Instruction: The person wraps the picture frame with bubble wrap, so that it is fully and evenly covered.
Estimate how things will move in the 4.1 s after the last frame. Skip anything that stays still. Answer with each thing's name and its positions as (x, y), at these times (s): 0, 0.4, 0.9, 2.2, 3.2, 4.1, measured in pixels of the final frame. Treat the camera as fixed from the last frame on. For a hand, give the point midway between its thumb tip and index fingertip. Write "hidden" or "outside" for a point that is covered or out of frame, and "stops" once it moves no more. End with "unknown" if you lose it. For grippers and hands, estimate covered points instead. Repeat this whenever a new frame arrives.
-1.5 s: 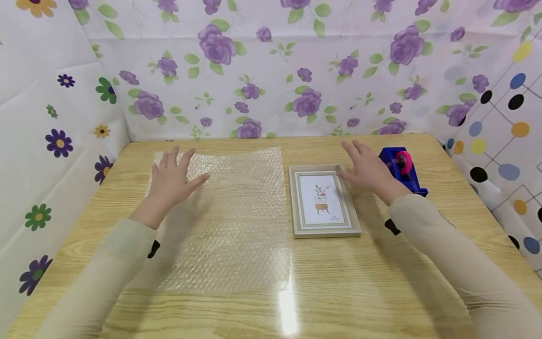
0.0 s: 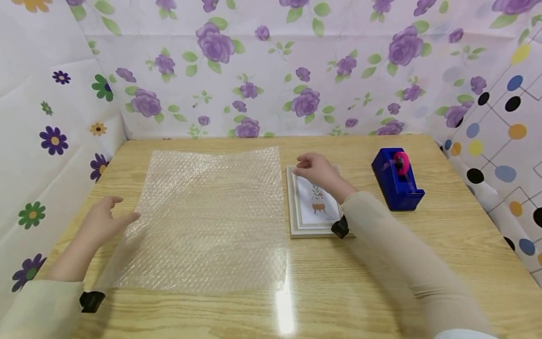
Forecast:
left hand: (131, 203) (120, 221) (118, 238) (119, 239) (140, 191) (141, 177)
right hand: (293, 165) (284, 167) (279, 166) (275, 166) (289, 190) (296, 209)

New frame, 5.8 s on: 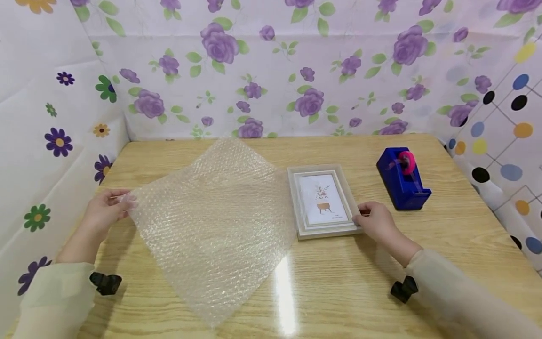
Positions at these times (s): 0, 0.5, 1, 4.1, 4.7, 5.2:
clear bubble wrap sheet: (220, 219) (220, 219) (221, 219) (278, 220) (287, 219) (289, 219)
beige picture frame: (323, 200) (324, 200) (336, 197) hidden (322, 184) (308, 187)
left hand: (137, 196) (134, 197) (130, 199) (182, 205) (194, 206) (196, 207)
right hand: (349, 213) (350, 215) (362, 206) unknown

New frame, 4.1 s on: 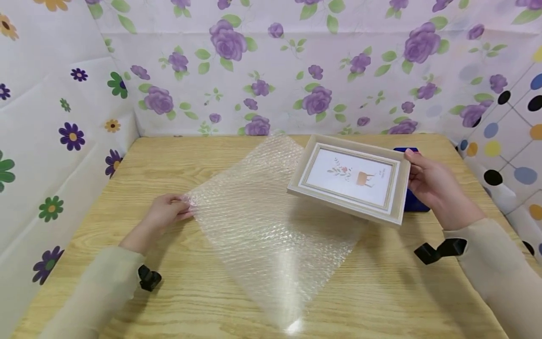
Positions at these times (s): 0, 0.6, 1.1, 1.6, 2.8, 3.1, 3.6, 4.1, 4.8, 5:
clear bubble wrap sheet: (283, 218) (292, 217) stops
beige picture frame: hidden (328, 183) (313, 185) (303, 194) (297, 199) (295, 199) (292, 203) stops
left hand: (188, 201) (201, 202) (202, 203) (203, 204) (203, 206) (204, 206) (202, 205) (197, 195) (201, 200) (203, 204)

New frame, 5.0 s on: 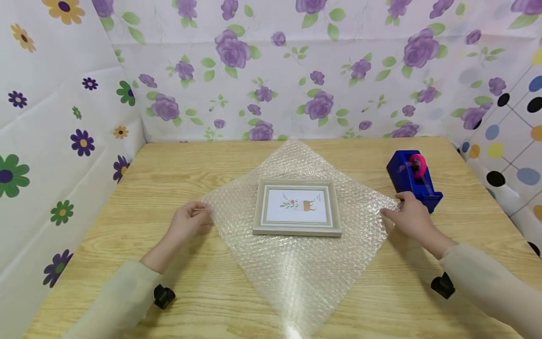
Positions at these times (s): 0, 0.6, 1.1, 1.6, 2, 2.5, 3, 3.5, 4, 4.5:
left hand: (209, 207) (214, 208) (220, 199) (239, 194) (255, 195) (272, 202) (279, 213) (281, 216) (276, 218) (274, 210)
right hand: (382, 201) (379, 208) (381, 209) (382, 209) (381, 209) (382, 208) (375, 207) (366, 197) (349, 194) (328, 199)

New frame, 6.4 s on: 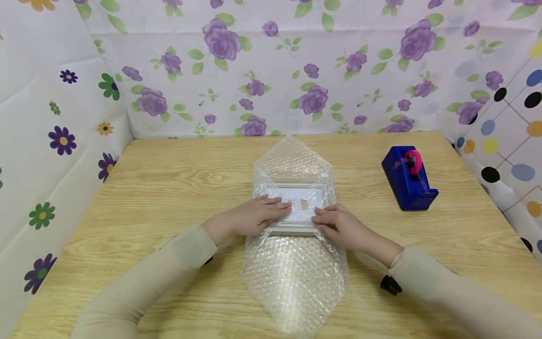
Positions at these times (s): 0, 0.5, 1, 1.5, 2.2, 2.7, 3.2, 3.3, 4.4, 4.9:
clear bubble wrap sheet: (294, 227) (294, 228) (294, 228) (294, 230) (295, 229) (295, 229) (295, 231) (295, 232) (294, 242) (294, 243)
left hand: (279, 212) (278, 213) (276, 216) (286, 218) (297, 232) (296, 231) unknown
right hand: (312, 221) (321, 203) (330, 169) (318, 158) (300, 148) (295, 150) (296, 157) (297, 162) (297, 194) (297, 196)

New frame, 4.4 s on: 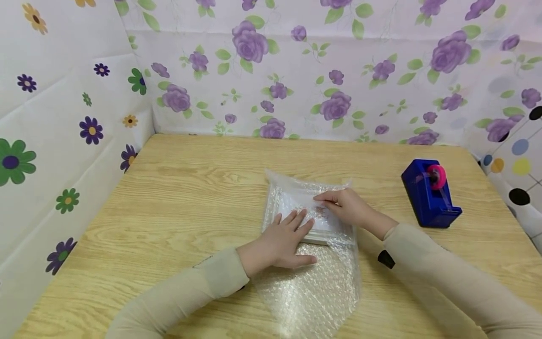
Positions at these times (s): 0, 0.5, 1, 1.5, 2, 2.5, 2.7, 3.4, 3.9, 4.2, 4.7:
right hand: (314, 200) (314, 202) (315, 206) (314, 210) (313, 208) (326, 197) (337, 184) (346, 189) (350, 201) (356, 224) (356, 254)

